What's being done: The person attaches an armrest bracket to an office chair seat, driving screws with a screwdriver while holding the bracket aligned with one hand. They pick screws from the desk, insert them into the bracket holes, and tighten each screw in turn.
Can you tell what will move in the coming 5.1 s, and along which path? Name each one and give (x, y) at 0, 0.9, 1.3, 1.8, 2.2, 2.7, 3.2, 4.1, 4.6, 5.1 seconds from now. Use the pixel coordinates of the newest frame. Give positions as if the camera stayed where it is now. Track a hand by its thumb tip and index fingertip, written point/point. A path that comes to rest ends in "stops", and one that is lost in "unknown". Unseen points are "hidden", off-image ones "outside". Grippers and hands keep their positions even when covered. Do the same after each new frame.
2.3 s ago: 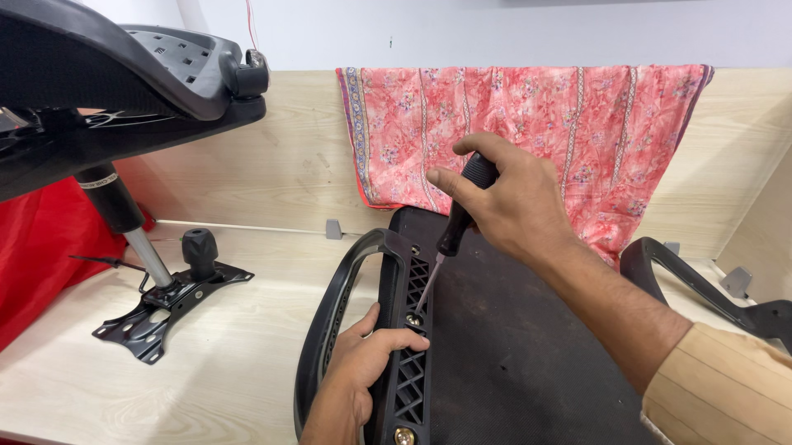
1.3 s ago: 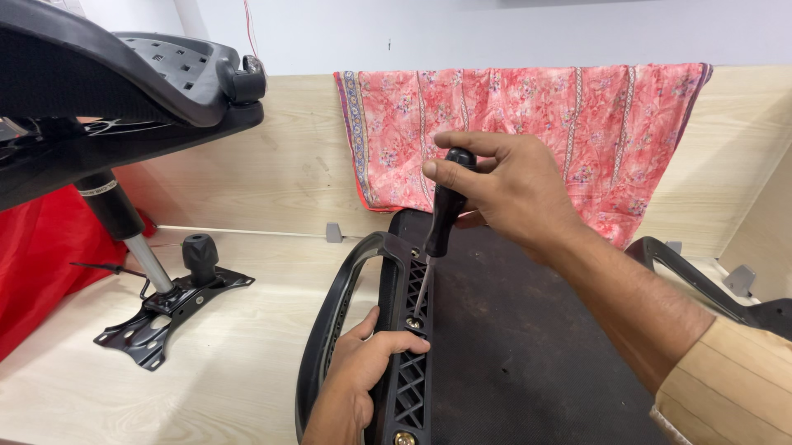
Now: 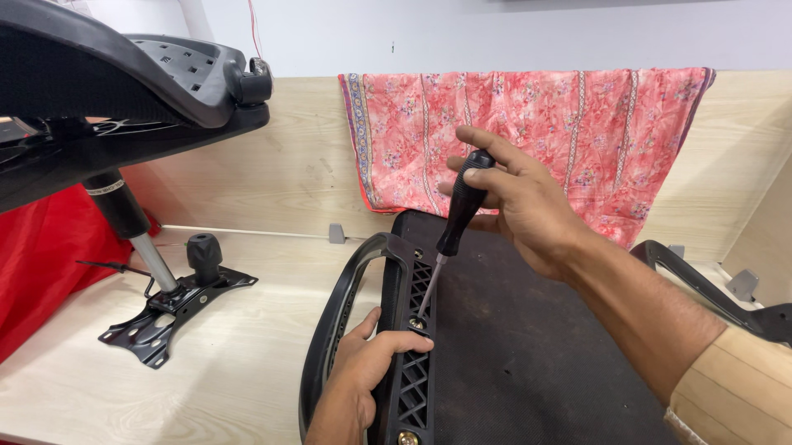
black-handled screwdriver: (454, 229) (456, 229) (457, 233) (463, 233) (469, 235) (467, 234) (470, 236) (458, 231) stops
left hand: (420, 352)/(374, 323) (420, 340)/(373, 320) stops
right hand: (473, 169)/(462, 132) (471, 186)/(473, 144) (451, 195)/(476, 153) (487, 165)/(468, 130) (479, 183)/(483, 155) (488, 161)/(472, 132) (470, 180)/(483, 153) (466, 181)/(472, 147) (456, 171)/(455, 150) (470, 181)/(466, 149)

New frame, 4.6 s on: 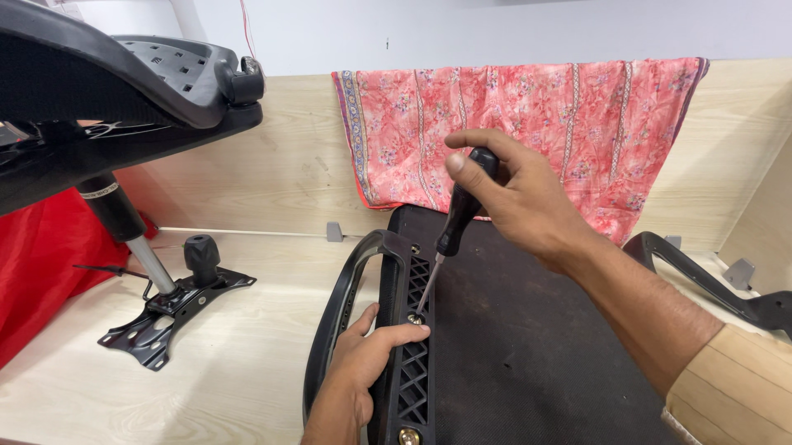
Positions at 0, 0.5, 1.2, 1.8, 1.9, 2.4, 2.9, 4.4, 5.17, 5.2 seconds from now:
black-handled screwdriver: (455, 227) (456, 228) (459, 228) (467, 234) (463, 232) (469, 229) (473, 229) (466, 224) stops
right hand: (450, 166)/(449, 146) (464, 176)/(460, 144) (482, 183)/(464, 135) (464, 180)/(493, 175) (456, 172)/(494, 180) (492, 169)/(467, 127) (475, 174)/(488, 173) (494, 157)/(488, 119) (480, 173)/(488, 151) (478, 171)/(489, 151)

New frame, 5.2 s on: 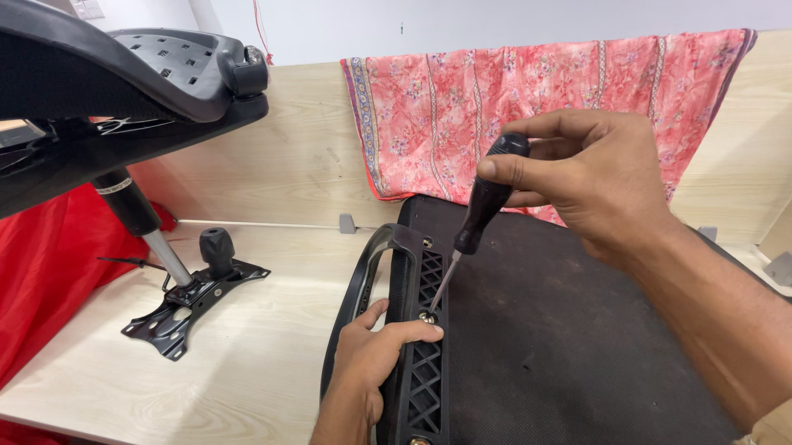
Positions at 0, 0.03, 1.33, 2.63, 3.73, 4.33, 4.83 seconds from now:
black-handled screwdriver: (476, 222) (477, 222) (549, 250) (519, 248) (388, 255) (394, 243) (409, 249)
brass screw: (428, 318) (428, 318) (443, 340) stops
brass screw: hidden hidden hidden hidden (477, 247) (461, 247) (463, 244)
left hand: (431, 335)/(385, 315) (431, 334)/(385, 315) (577, 258)/(561, 236) (535, 257)/(520, 260) (441, 274)/(401, 239) (455, 263)/(422, 233) (463, 277)/(425, 224)
right hand: (498, 165)/(507, 141) (495, 163)/(507, 141) (604, 183)/(603, 170) (658, 285)/(646, 282) (487, 245)/(484, 241) (470, 245)/(471, 240) (468, 238)/(467, 230)

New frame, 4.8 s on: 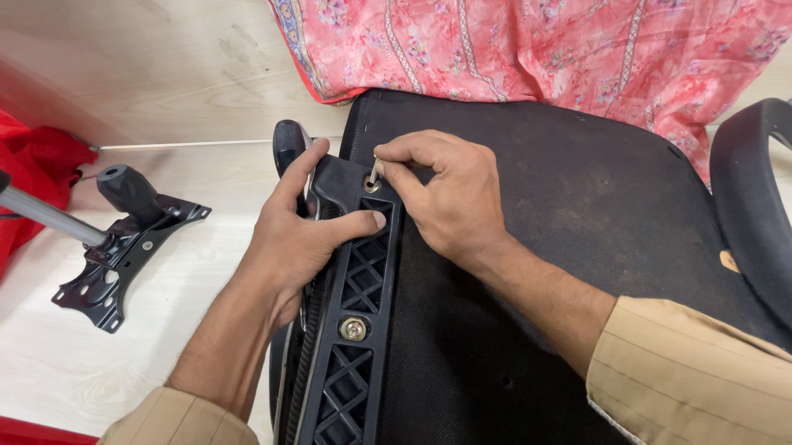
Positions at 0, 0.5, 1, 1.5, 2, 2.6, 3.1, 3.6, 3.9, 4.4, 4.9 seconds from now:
black-handled screwdriver: (297, 192) (294, 196) (297, 202) (289, 184) (285, 187) (278, 183) (364, 108) (394, 25) (376, 39) (369, 41) (365, 41)
brass screw: (375, 174) (370, 185) (367, 186) (364, 185) (360, 186) (363, 192) stops
left hand: (381, 225)/(330, 145) (378, 231)/(328, 150) (371, 233)/(325, 157) (370, 232)/(325, 153) (372, 228)/(324, 148) (367, 231)/(305, 153) (358, 115)/(342, 71) (371, 166)/(382, 137) (368, 164)/(378, 147) (367, 174)/(373, 145) (387, 208)/(367, 182)
right hand: (383, 162)/(381, 149) (380, 174)/(375, 165) (381, 187)/(371, 175) (369, 185)/(363, 169) (359, 182)/(369, 160) (352, 159)/(382, 176) outside outside outside outside outside

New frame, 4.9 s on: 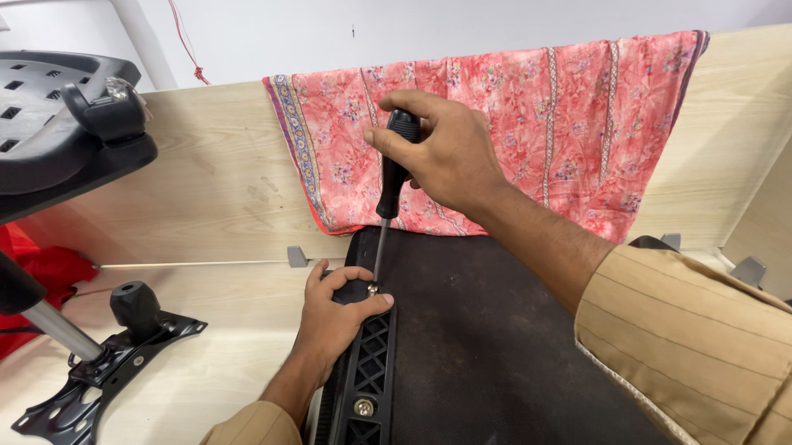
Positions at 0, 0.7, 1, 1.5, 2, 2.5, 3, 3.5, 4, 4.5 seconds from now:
black-handled screwdriver: (390, 197) (382, 195) (389, 202) (384, 195) (386, 196) (371, 194) (379, 201) (380, 196) (375, 199) (384, 197)
right hand: (376, 139)/(390, 112) (366, 140)/(375, 104) (365, 147)/(375, 105) (371, 112)/(359, 74) (384, 129)/(379, 96) (346, 127)/(372, 118) (336, 129)/(365, 112) (368, 133)/(368, 94) (361, 125)/(364, 86) (353, 120)/(369, 92)

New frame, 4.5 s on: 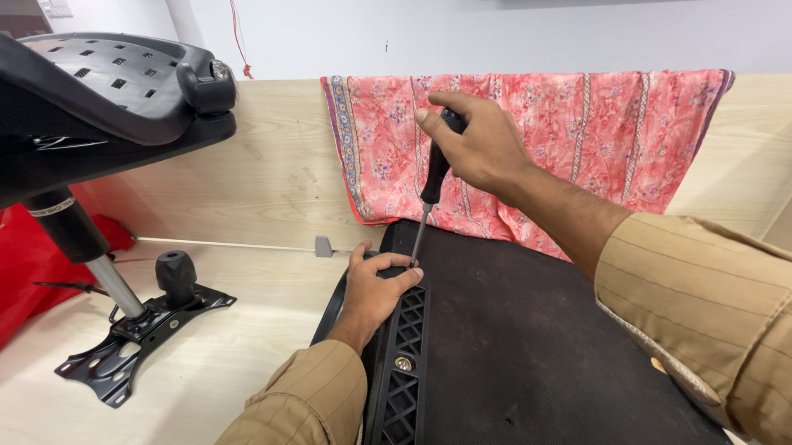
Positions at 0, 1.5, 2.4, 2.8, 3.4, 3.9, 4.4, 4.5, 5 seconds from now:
right hand: (419, 116)/(431, 96) (426, 125)/(422, 92) (411, 124)/(434, 104) (416, 116)/(422, 100) (421, 130)/(463, 136) (440, 118)/(435, 97) (421, 122)/(438, 131) (417, 115)/(430, 113) (412, 137)/(439, 127)

